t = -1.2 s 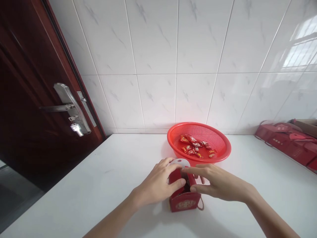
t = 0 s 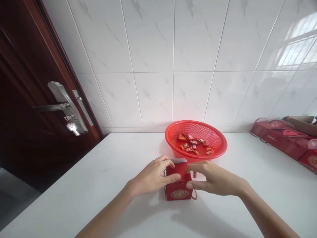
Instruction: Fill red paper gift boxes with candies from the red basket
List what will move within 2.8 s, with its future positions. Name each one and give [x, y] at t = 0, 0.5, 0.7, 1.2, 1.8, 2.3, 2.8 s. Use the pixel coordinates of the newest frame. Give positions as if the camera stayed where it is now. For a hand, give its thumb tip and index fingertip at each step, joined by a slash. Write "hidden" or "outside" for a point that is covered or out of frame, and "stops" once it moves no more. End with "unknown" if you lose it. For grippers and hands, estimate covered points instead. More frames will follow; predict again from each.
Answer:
red gift box with gold emblem and tan rope handles: [178, 182] [180, 184] [180, 185] [180, 184] [181, 183] [178, 183] [187, 182]
left hand: [182, 175]/[175, 173] [180, 175]/[177, 166] [177, 175]/[177, 174] [184, 191]/[176, 182] [184, 198]/[178, 180] [173, 176]/[176, 168] [184, 166]/[192, 164]
right hand: [186, 184]/[187, 182] [189, 179]/[190, 178] [189, 178]/[190, 173] [188, 179]/[188, 173] [188, 183]/[181, 165] [196, 163]/[193, 157] [192, 163]/[187, 153]

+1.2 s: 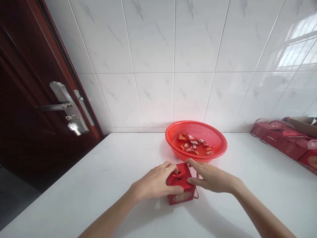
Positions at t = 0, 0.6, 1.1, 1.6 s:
red gift box with gold emblem and tan rope handles: [180, 184] [181, 184] [179, 184] [188, 184]
left hand: [184, 191]/[177, 182] [184, 197]/[178, 180] [173, 175]/[176, 168] [184, 165]/[192, 163]
right hand: [188, 179]/[188, 173] [188, 182]/[181, 164] [196, 163]/[193, 157] [192, 162]/[187, 152]

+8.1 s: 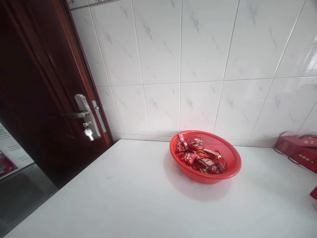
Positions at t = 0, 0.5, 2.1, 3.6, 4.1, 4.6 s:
red gift box with double-happiness label and red cord handles: hidden [136, 203] [180, 194] [182, 195] [176, 202] [177, 201]

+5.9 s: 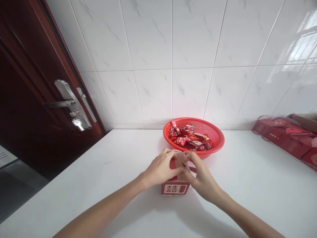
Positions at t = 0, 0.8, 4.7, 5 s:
red gift box with double-happiness label and red cord handles: [175, 178] [171, 177] [172, 173] [172, 173]
left hand: [180, 168]/[179, 163] [153, 167]/[168, 155] [186, 127]/[185, 129] [184, 124]/[185, 123]

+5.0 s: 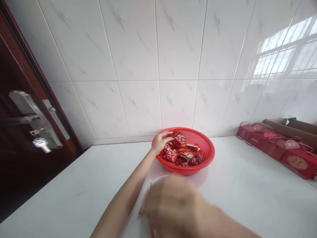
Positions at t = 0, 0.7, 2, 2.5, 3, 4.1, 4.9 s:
left hand: [174, 136]/[176, 134] [171, 136]/[175, 133] [188, 133]/[187, 133] [190, 136]/[188, 134] [175, 135]/[173, 137] [179, 141]/[176, 143] [180, 149]/[185, 144]
right hand: outside [187, 138]/[192, 137] [195, 133]/[195, 135] [189, 138]/[193, 137] [193, 137]/[197, 136] stops

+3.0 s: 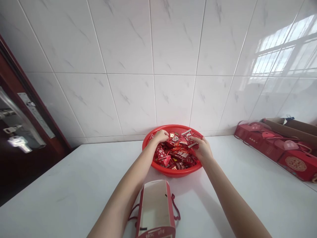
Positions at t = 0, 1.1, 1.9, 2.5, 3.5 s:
left hand: [171, 134]/[169, 137] [174, 141]/[172, 143] [176, 149]/[181, 144] [188, 135]/[183, 135] [188, 136]/[186, 135]
right hand: [189, 137]/[193, 136] [189, 137]/[193, 135] [189, 137]/[193, 136] [188, 136]/[192, 135] [184, 138]/[187, 136]

